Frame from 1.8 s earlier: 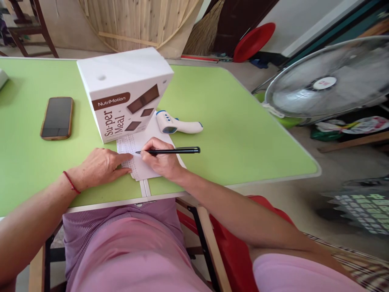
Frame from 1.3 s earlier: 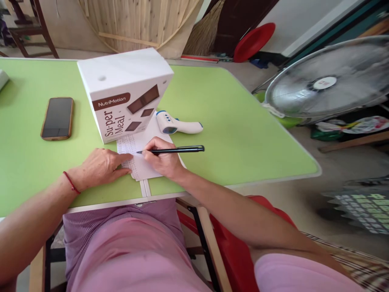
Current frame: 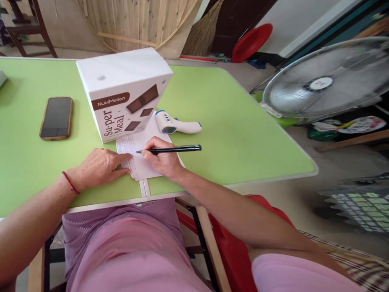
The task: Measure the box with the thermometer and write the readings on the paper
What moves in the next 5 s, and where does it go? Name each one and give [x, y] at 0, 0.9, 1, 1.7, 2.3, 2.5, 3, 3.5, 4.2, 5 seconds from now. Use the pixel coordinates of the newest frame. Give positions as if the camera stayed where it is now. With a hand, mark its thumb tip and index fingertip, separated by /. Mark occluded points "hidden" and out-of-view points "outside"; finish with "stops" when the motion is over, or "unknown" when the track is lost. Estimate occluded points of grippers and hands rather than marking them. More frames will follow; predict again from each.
white NutriMotion Super Meal box: [124, 97] [124, 97] [124, 97] [124, 96] [130, 115] [123, 114] [124, 114] [128, 116] [130, 117] [131, 117]
black pen: [169, 149] [170, 149] [170, 149] [165, 161] [170, 160] [165, 166] stops
white and blue infrared thermometer: [175, 125] [175, 125] [175, 125] [175, 125] [175, 125] [175, 125] [173, 122] [158, 164] [153, 164] [154, 165]
left hand: [128, 169]/[128, 161] [127, 169]/[128, 160] [127, 169]/[129, 160] [118, 133]/[97, 107] [120, 139]/[107, 128] [117, 135]/[109, 125] [117, 140]/[105, 126] [119, 144]/[110, 124] [122, 145]/[112, 122] [120, 146]/[109, 121]
right hand: [143, 152]/[145, 155] [142, 152]/[145, 154] [142, 152]/[146, 155] [168, 147]/[151, 145] [162, 157]/[155, 151] [170, 149]/[161, 146] [176, 134]/[172, 119] [146, 181]/[145, 175] [139, 177]/[141, 179] [139, 178]/[140, 180]

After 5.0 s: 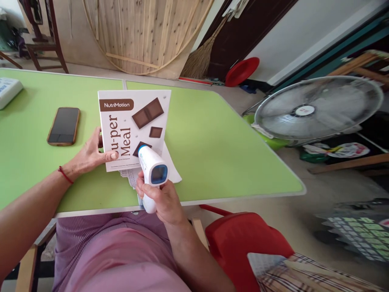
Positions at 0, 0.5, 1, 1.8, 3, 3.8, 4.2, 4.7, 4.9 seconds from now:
white NutriMotion Super Meal box: [133, 129] [133, 129] [131, 128] [128, 125] [128, 111] stops
black pen: [163, 175] [163, 175] [163, 175] [163, 175] [157, 174] [168, 155] [171, 164] [167, 165] [167, 165]
white and blue infrared thermometer: [152, 174] [153, 173] [185, 158] [167, 143] [174, 142] stops
right hand: [138, 186]/[138, 188] [139, 186]/[137, 183] [175, 166]/[169, 162] [171, 149]/[161, 138] [154, 158]/[150, 167] [137, 156]/[136, 156] [143, 163]/[143, 164] stops

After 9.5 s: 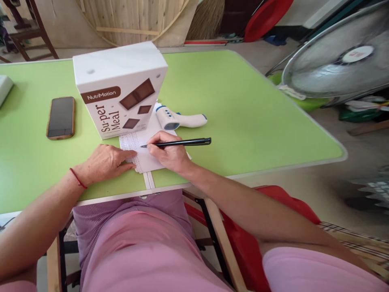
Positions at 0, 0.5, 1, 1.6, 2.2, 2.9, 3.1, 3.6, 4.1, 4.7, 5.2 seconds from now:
white NutriMotion Super Meal box: [120, 90] [120, 90] [121, 96] [129, 104] [140, 114] [136, 110] [135, 108] stops
black pen: [176, 143] [165, 151] [164, 141] [171, 151] [167, 152] stops
white and blue infrared thermometer: [177, 119] [177, 119] [177, 119] [177, 119] [178, 123] [161, 154] stops
left hand: [132, 165]/[131, 158] [133, 165]/[131, 159] [116, 126]/[95, 99] [126, 136]/[108, 118] [132, 143]/[122, 124] [131, 135]/[123, 125] stops
right hand: [147, 145]/[148, 148] [174, 137]/[157, 133] [168, 150]/[169, 154] [168, 149]/[163, 148] [183, 131]/[173, 116] [149, 167]/[149, 168] [147, 165]/[144, 162] [148, 164]/[144, 158] unknown

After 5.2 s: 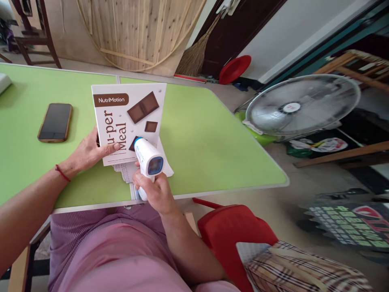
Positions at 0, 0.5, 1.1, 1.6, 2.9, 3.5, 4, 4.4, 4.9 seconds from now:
white NutriMotion Super Meal box: [128, 122] [129, 122] [128, 125] [129, 124] [110, 100] [126, 113] stops
black pen: [154, 165] [154, 165] [154, 165] [154, 165] [152, 152] [166, 156] [167, 167] [148, 160] [157, 158]
white and blue infrared thermometer: [148, 163] [148, 163] [173, 148] [176, 122] [164, 138] stops
left hand: [122, 146]/[116, 133] [122, 146]/[116, 133] [121, 146]/[115, 131] [120, 148]/[115, 131] [111, 136]/[102, 121] [105, 137]/[92, 126] [115, 168]/[121, 172] [116, 169]/[123, 174] [115, 169]/[124, 170]
right hand: [133, 174]/[137, 174] [133, 175]/[136, 175] [170, 159]/[166, 154] [172, 132]/[169, 117] [144, 156]/[142, 149] [165, 159]/[152, 156] [168, 171]/[151, 156] [155, 157]/[133, 148] [138, 157]/[135, 157]

